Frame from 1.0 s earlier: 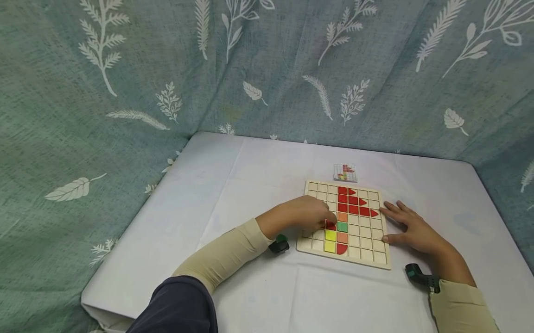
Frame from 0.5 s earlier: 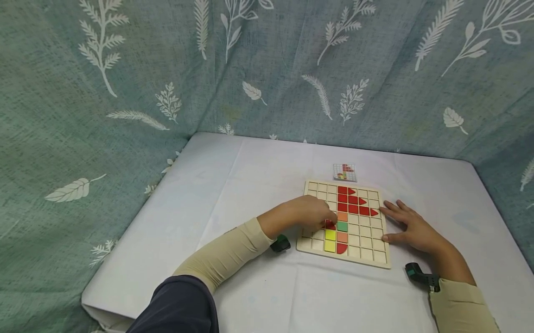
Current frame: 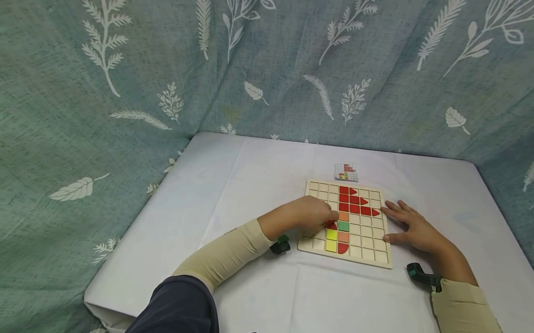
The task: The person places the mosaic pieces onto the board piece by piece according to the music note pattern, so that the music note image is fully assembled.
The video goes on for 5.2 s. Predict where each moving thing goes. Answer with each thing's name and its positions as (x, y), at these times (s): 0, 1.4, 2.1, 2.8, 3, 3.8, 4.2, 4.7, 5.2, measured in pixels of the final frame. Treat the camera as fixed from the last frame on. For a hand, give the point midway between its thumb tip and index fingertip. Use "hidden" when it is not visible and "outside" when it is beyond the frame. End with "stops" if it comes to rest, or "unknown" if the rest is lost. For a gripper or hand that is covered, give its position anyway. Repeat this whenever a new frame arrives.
orange square mosaic piece: hidden hidden (259, 227) (278, 225) (287, 227) (315, 234) (314, 233) (318, 233) (321, 233)
left hand: (319, 224) (261, 227) (249, 227) (267, 226) (277, 228) (303, 233) (302, 233) (305, 236) (306, 237)

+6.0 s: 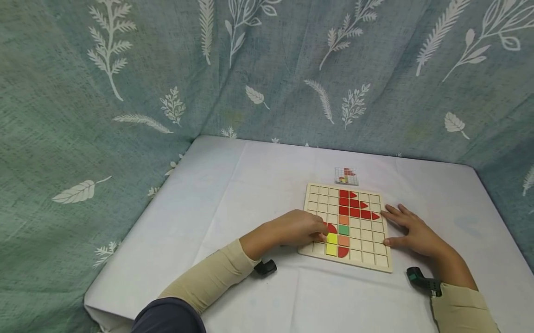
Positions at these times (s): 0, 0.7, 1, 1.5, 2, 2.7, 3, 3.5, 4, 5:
green quarter-circle mosaic piece: hidden hidden (283, 241) (282, 234) (280, 231) (280, 230) (287, 229) (306, 240) (314, 247) (318, 249)
left hand: (311, 240) (281, 237) (272, 242) (275, 229) (271, 230) (273, 235) (280, 235) (298, 247) (306, 253) (306, 250)

